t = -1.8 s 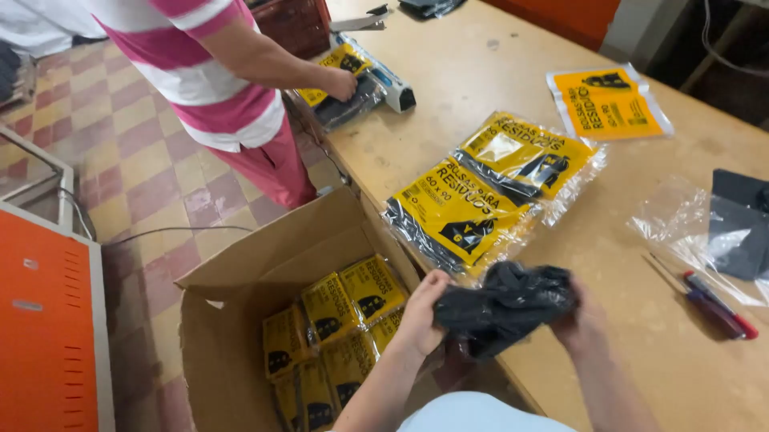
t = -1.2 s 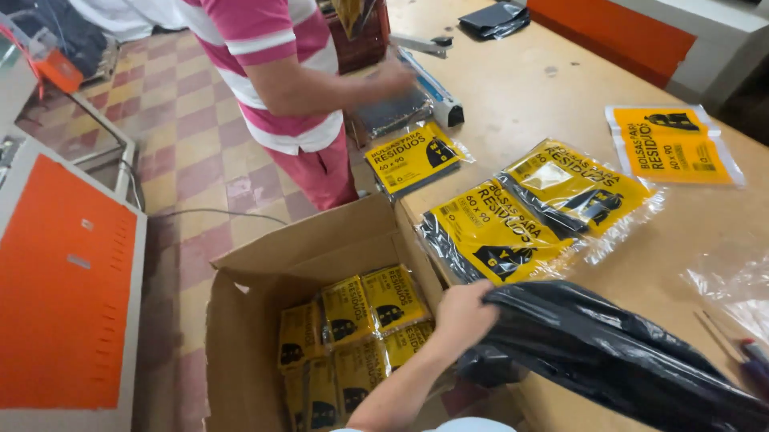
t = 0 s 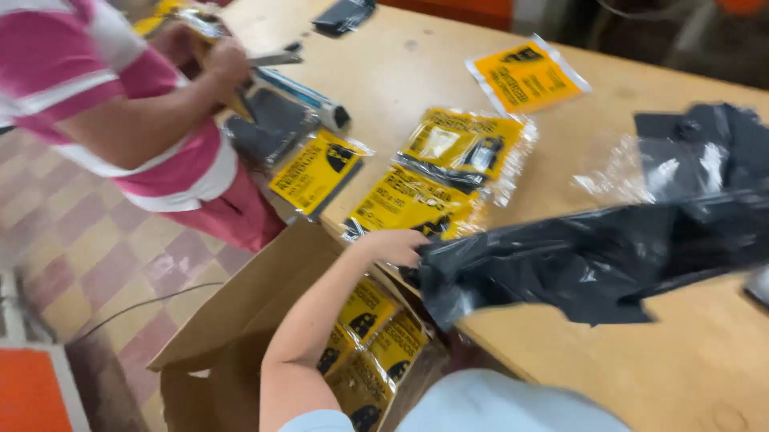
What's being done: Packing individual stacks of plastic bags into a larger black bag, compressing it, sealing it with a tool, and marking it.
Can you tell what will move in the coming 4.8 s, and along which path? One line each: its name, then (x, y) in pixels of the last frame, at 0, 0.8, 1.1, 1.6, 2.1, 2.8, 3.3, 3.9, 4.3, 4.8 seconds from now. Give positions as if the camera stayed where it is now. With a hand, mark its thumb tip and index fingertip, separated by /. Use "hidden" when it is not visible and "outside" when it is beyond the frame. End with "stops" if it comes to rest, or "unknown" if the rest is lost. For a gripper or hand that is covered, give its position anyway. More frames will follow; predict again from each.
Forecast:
large black plastic bag: (595, 258) (685, 282) (689, 330) (646, 335) (637, 312) (638, 281) (595, 263) stops
stack of yellow trash bag packets: (411, 211) (411, 211) (411, 211) (411, 211) (411, 211) (411, 211) (411, 211) (410, 224) (460, 282) (460, 293)
left hand: (431, 271)/(433, 268) (517, 218)/(525, 201) (560, 253)/(551, 269) (616, 322)/(610, 324) (571, 287)/(594, 257) (612, 317)/(615, 284) (387, 205)/(377, 205) (383, 212)/(377, 224) (406, 285)/(396, 271) (410, 287)/(400, 283)

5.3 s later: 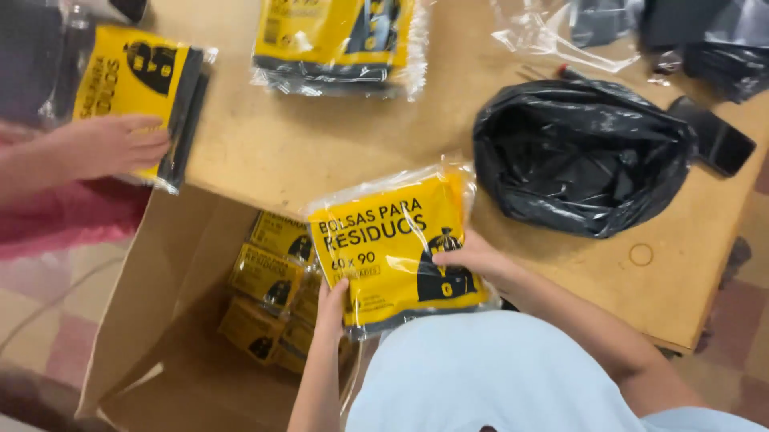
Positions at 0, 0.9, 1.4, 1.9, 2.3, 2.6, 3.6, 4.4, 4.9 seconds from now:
large black plastic bag: (582, 156) (582, 156) (492, 259) (511, 247) (549, 176) (534, 166) (474, 200) (524, 168) (564, 139)
stack of yellow trash bag packets: (394, 250) (603, 159) (563, 217) (570, 216) (594, 265) (601, 214) (532, 191) (536, 175) (583, 147)
left hand: (355, 277)/(338, 261) (540, 205)/(495, 185) (443, 200)/(444, 203) (526, 123)/(516, 113) (642, 193)/(665, 181) (539, 240)/(524, 210) (524, 290)/(521, 289) (548, 246)/(545, 244) (617, 219)/(604, 228)
right hand: (416, 268)/(429, 235) (628, 172)/(630, 157) (595, 235)/(600, 217) (589, 241)/(593, 220) (592, 232)/(592, 211) (595, 222)/(594, 209) (556, 203)/(560, 203) (651, 101)/(664, 107) (716, 59)/(691, 59)

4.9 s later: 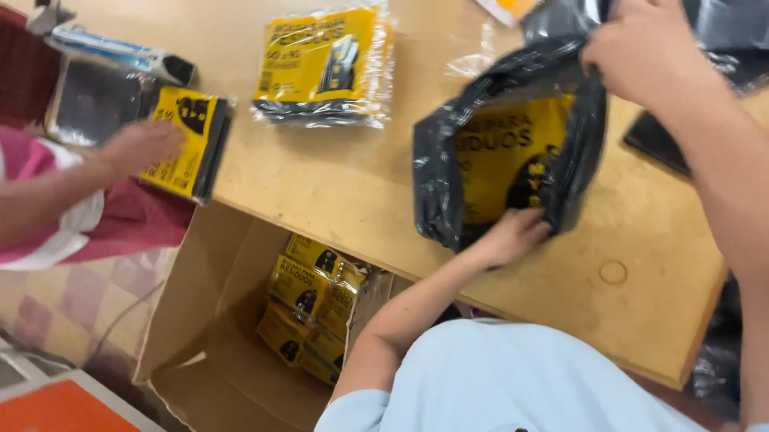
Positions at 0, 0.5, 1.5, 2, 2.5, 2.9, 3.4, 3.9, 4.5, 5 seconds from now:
large black plastic bag: (511, 150) (529, 172) (529, 172) (529, 172) (529, 172) (529, 172) (529, 172) (480, 118) (454, 181) (454, 210)
stack of yellow trash bag packets: (511, 156) (497, 146) (497, 146) (497, 146) (497, 146) (497, 146) (497, 146) hidden hidden hidden
stack of yellow trash bag packets: (322, 66) (324, 60) (317, 187) (326, 201) (327, 241) (483, 215) (503, 212) (524, 199) (519, 169) (516, 163)
left hand: (547, 225)/(538, 233) (274, 67)/(264, 78) (269, 183)/(267, 183) (256, 237)/(280, 242) (291, 243)/(309, 242) (444, 174)/(452, 145) (511, 149)/(490, 159) (418, 183)/(399, 174) (430, 268)/(430, 269) (467, 204)/(446, 182)
right hand: (615, 66)/(593, 69) (366, 49)/(414, 50) (352, 178)/(359, 194) (312, 153)/(336, 138) (332, 237)/(353, 211) (474, 261)/(475, 237) (519, 239)/(513, 230) (538, 224)/(536, 216) (524, 189)/(523, 184) (490, 193)/(503, 198)

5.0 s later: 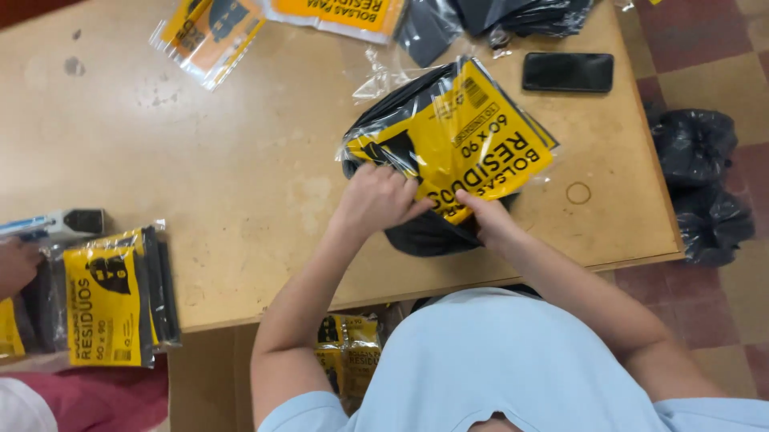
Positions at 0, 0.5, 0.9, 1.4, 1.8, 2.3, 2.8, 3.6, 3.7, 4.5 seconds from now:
large black plastic bag: (427, 210) (445, 176) (480, 137) (490, 123) (466, 142) (455, 152) (399, 235) (384, 220) (385, 210) (382, 209)
stack of yellow trash bag packets: (454, 144) (434, 155) (425, 149) (409, 160) (456, 153) (449, 144) (401, 195) (374, 216) (369, 211) (389, 210)
left hand: (435, 198)/(405, 190) (530, 143)/(513, 144) (523, 149)/(506, 148) (496, 170)/(492, 157) (375, 131)/(369, 93) (357, 76)/(357, 94) (285, 202)/(285, 238) (264, 236)/(266, 219) (260, 220)/(263, 204) (276, 136)/(280, 134)
right hand: (446, 182)/(456, 181) (484, 250)/(497, 203) (541, 158)/(544, 160) (529, 42)/(507, 52) (511, 230)/(472, 217) (528, 189)/(513, 186) (531, 107)/(502, 116) (412, 234)/(387, 218) (375, 240)/(357, 212) (395, 248)/(351, 209)

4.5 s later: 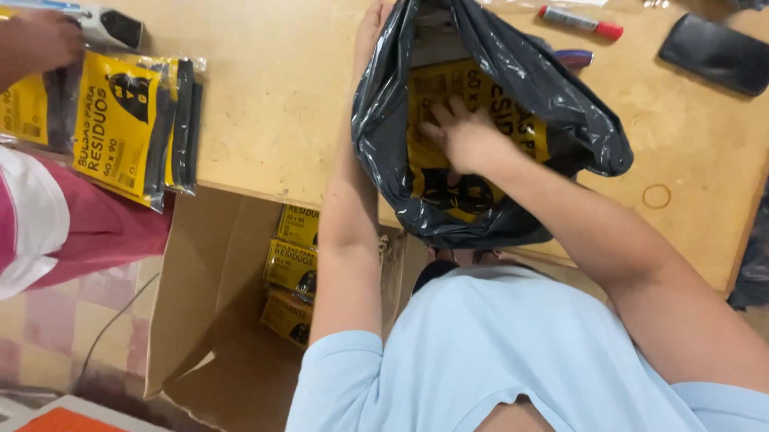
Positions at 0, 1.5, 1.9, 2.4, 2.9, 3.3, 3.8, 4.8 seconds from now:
large black plastic bag: (475, 132) (511, 160) (494, 151) (493, 143) (502, 146) (498, 142) (499, 140) (492, 146)
stack of yellow trash bag packets: (469, 138) (476, 123) (476, 123) hidden hidden hidden hidden hidden
screwdriver with blue and dark red handle: (562, 58) (562, 58) (562, 58) (562, 58) (562, 58) (562, 58) (564, 40) (517, 219)
left hand: outside (329, 183)/(337, 185) (265, 161)/(275, 153) (474, 149)/(471, 81) (483, 138)/(487, 123) (484, 133)/(490, 128) (486, 131)/(489, 125) (460, 151)/(479, 121)
right hand: (454, 182)/(424, 123) (660, 149)/(672, 137) outside/(745, 98) (483, 186)/(484, 66) (503, 143)/(499, 133) (600, 59)/(585, 54) (567, 52)/(580, 29) (528, 237)/(535, 226)

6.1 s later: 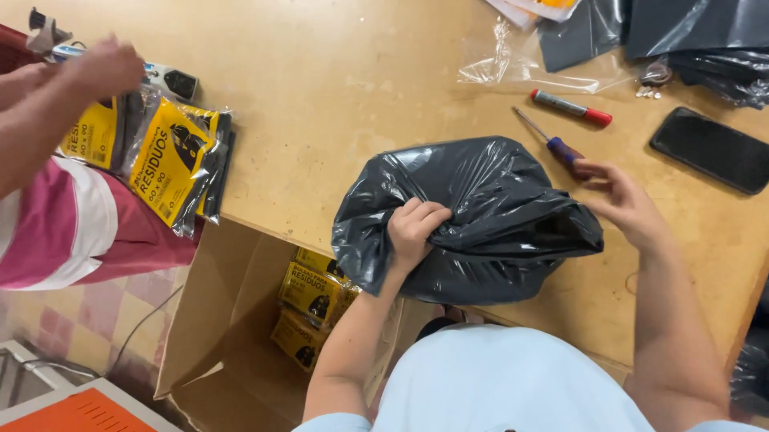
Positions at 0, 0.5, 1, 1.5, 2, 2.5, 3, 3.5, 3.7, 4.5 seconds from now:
left hand: (435, 211)/(447, 214) (433, 213)/(447, 217) (420, 208)/(429, 207) (407, 211)/(409, 213) (412, 219)/(410, 223) (399, 219)/(396, 218) (416, 228)/(410, 221) (415, 217)/(410, 212) (416, 221)/(404, 217) (415, 226)/(396, 226)
right hand: (596, 205)/(583, 164) (631, 229)/(650, 203) (480, 212)/(476, 209) (469, 209)/(481, 211) (468, 215)/(480, 221) (480, 207)/(485, 216) (468, 228)/(467, 208) (479, 201)/(488, 205) (470, 205)/(488, 209) (481, 217)/(503, 223)

